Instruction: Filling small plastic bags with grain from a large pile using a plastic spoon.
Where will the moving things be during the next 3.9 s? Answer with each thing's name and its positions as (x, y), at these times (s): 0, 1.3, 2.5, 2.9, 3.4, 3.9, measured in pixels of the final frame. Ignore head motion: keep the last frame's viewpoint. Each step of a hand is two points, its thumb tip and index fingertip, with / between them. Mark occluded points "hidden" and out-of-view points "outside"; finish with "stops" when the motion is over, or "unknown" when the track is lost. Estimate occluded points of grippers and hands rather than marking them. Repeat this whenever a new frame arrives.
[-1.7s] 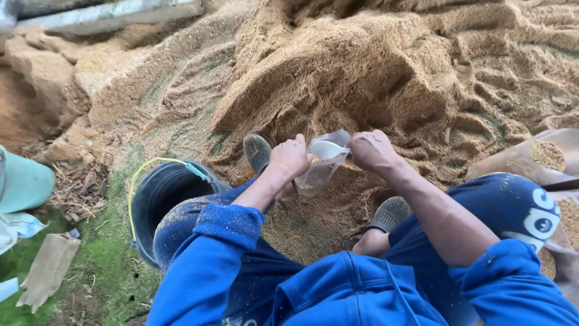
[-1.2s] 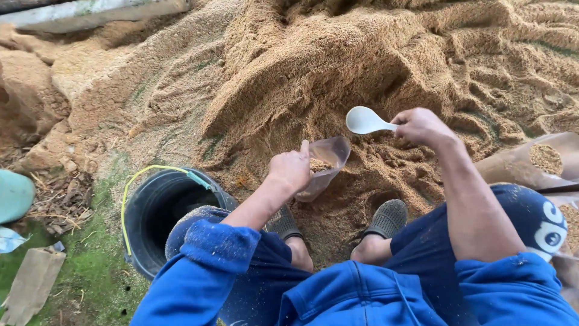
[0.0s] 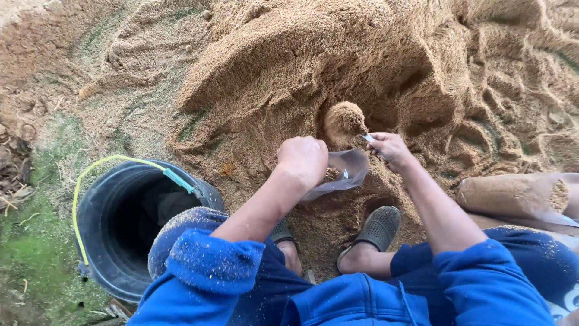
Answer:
white plastic spoon: (355, 129) (359, 148) (348, 139) (340, 139) (337, 152) (332, 148)
small clear plastic bag of grain: (338, 173) (328, 180) (335, 177) (335, 180) (333, 194) (328, 193)
left hand: (313, 160)/(312, 166) (313, 145)/(313, 147) (314, 151)/(312, 154) (314, 168)/(310, 171) (313, 169)/(309, 170) (302, 177)/(300, 179)
right hand: (370, 146)/(367, 138) (394, 161)/(391, 159) (366, 165)/(366, 172) (362, 166)/(364, 166) (361, 182)/(357, 168) (353, 176)/(351, 161)

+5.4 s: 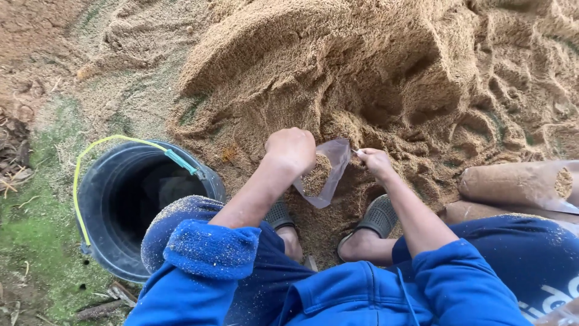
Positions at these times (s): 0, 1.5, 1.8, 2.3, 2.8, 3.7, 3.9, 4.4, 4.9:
white plastic spoon: (353, 147) (347, 159) (341, 148) (338, 155) (329, 157) (325, 152) (323, 152) (302, 150) (321, 150)
small clear plastic bag of grain: (324, 172) (322, 171) (322, 170) (320, 172) (320, 169) (310, 171) (306, 176) (294, 177) (296, 162)
left hand: (301, 153)/(301, 157) (309, 151)/(305, 152) (314, 165)/(304, 165) (302, 155)/(298, 158) (291, 149)/(285, 153) (279, 149)/(279, 155) (276, 151)/(278, 155) (268, 164)/(262, 171) (273, 157)/(269, 161)
right hand: (358, 152)/(356, 153) (373, 170)/(375, 173) (371, 166)/(368, 166) (366, 159)/(370, 169) (354, 161)/(360, 171) (351, 156)/(358, 164) (355, 154)/(362, 158) (323, 164)/(334, 156) (349, 157)/(357, 154)

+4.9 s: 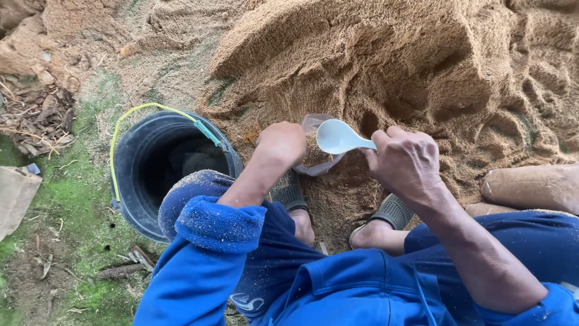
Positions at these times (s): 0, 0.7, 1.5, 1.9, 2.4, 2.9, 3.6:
white plastic spoon: (342, 139) (323, 148) (316, 160) (338, 147) (366, 149) (350, 127) (379, 107)
small clear plastic bag of grain: (316, 150) (322, 147) (321, 156) (321, 161) (327, 156) (334, 152) (329, 155)
left hand: (293, 143)/(289, 148) (298, 129)/(296, 139) (290, 134)/(290, 140) (295, 138)/(284, 144) (291, 141)/(292, 148) (300, 133)/(301, 139) (311, 125)/(310, 128)
right hand: (369, 147)/(377, 145) (343, 164)/(340, 167) (331, 174)/(333, 178) (383, 146)/(380, 160) (383, 157)/(382, 161) (353, 133)/(352, 135) (405, 121)/(400, 122)

